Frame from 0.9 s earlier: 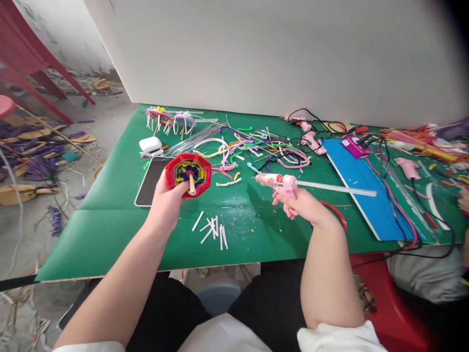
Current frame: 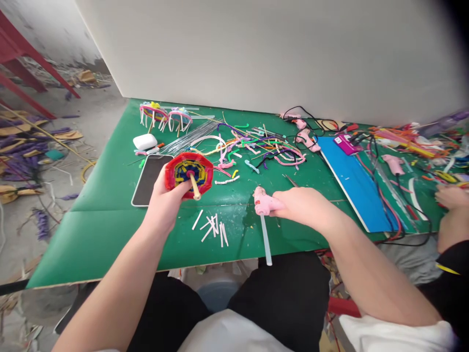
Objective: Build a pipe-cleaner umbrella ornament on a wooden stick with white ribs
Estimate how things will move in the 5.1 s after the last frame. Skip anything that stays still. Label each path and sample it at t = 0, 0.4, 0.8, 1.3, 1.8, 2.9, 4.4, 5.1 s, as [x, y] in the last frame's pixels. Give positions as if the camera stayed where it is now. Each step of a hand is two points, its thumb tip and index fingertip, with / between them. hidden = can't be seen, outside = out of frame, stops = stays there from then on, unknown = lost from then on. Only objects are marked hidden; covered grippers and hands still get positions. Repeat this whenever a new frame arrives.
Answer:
red-rimmed pipe-cleaner umbrella on a wooden stick: [189, 174] [191, 175] [192, 176] [202, 186] [205, 185] [192, 176] stops
pink hot glue gun with glue stick: [264, 202] [269, 178] [284, 180] [289, 191] [291, 208] [296, 222] [293, 214] [319, 204]
left hand: [197, 178]/[187, 161] [196, 180]/[186, 160] [196, 181]/[185, 159] [202, 190]/[203, 176] [202, 191]/[201, 174] [234, 219]/[243, 216] [224, 203]/[230, 202] [215, 195]/[215, 194]
right hand: [268, 212]/[280, 212] [271, 188]/[277, 194] [279, 185]/[282, 196] [282, 200]/[282, 202] [283, 219]/[282, 218] [304, 243]/[282, 245] [287, 226]/[281, 229] [307, 212]/[302, 214]

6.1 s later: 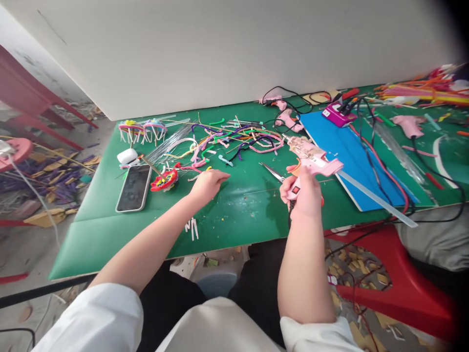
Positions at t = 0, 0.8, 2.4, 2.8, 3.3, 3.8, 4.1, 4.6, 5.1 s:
red-rimmed pipe-cleaner umbrella on a wooden stick: [165, 180] [165, 180] [165, 180] [165, 181] [153, 172] [163, 175] [172, 180] [149, 186] [138, 187]
pink hot glue gun with glue stick: [313, 159] [305, 160] [290, 162] [285, 162] [287, 162] [271, 164] [259, 178] [221, 220] hidden
left hand: [223, 178]/[231, 176] [222, 196]/[223, 187] unknown
right hand: [299, 162]/[289, 170] [289, 164]/[283, 171] [277, 167]/[272, 172] [272, 169]/[269, 173] [272, 169]/[269, 173] [257, 172]/[256, 175] [247, 192]/[242, 191] [202, 231]/[207, 223] unknown

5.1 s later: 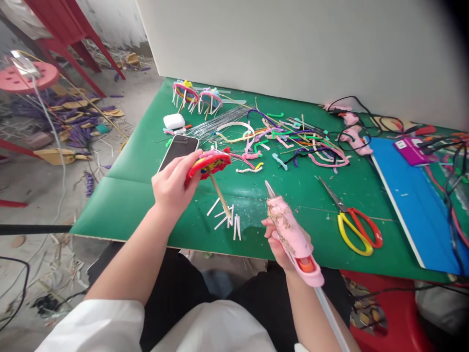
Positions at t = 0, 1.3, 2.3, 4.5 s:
red-rimmed pipe-cleaner umbrella on a wooden stick: [209, 164] [227, 182] [229, 183] [235, 193]
left hand: [198, 169]/[207, 154] [221, 183]/[225, 172] [220, 185]/[226, 174] [226, 197]/[230, 183]

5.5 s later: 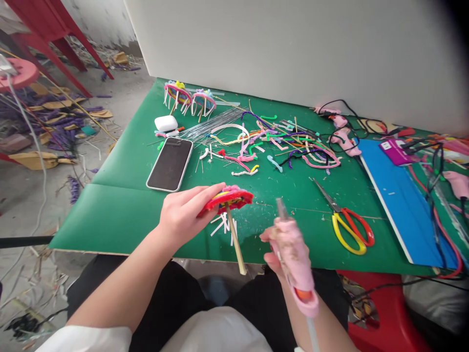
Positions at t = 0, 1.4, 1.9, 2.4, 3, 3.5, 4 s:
red-rimmed pipe-cleaner umbrella on a wooden stick: [229, 200] [214, 181] [219, 187] [232, 202] [234, 206] stops
pink hot glue gun with glue stick: [295, 258] [290, 203] stops
short white rib piece: hidden hidden [277, 198] [252, 228] [247, 225] stops
left hand: [217, 200]/[224, 188] [204, 178]/[208, 169] [206, 187]/[215, 176] [224, 203]/[229, 189] [223, 204]/[232, 191] stops
right hand: [262, 245]/[262, 240] [226, 220]/[225, 223] [276, 204]/[274, 203] [247, 225]/[255, 238] [242, 224]/[249, 237] [243, 223]/[250, 236] [243, 221]/[250, 233]

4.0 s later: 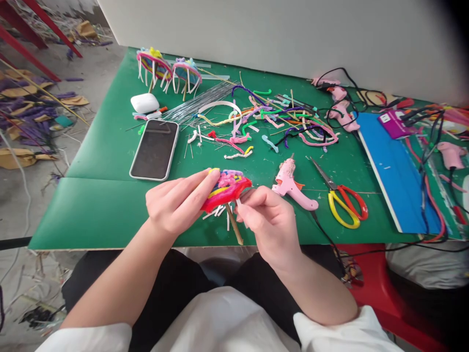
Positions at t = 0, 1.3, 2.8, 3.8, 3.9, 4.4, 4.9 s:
short white rib piece: [241, 208] [246, 216] [245, 213] [245, 211] stops
right hand: [236, 205]/[244, 217] [239, 202]/[242, 214] [240, 200]/[240, 208] stops

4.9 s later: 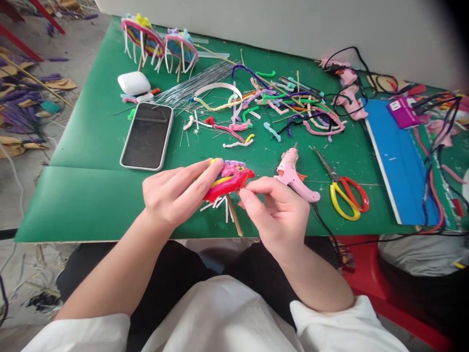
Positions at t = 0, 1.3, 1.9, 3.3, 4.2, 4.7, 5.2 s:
red-rimmed pipe-cleaner umbrella on a wooden stick: [229, 180] [229, 181] [229, 181] [228, 180] [227, 180] [210, 172] [234, 149]
short white rib piece: [244, 199] [244, 199] [243, 199] [243, 201] [243, 203] [229, 202] [234, 189]
left hand: [218, 181]/[230, 166] [218, 182]/[231, 164] [222, 183]/[232, 165] [219, 182]/[230, 164] [213, 180]/[229, 165] [186, 173]/[199, 155] [205, 177]/[176, 102]
right hand: [242, 192]/[240, 203] [242, 192]/[240, 203] [240, 192]/[239, 203] [242, 193]/[240, 203] [244, 192]/[241, 204] [229, 185]/[217, 199] [229, 188]/[225, 193]

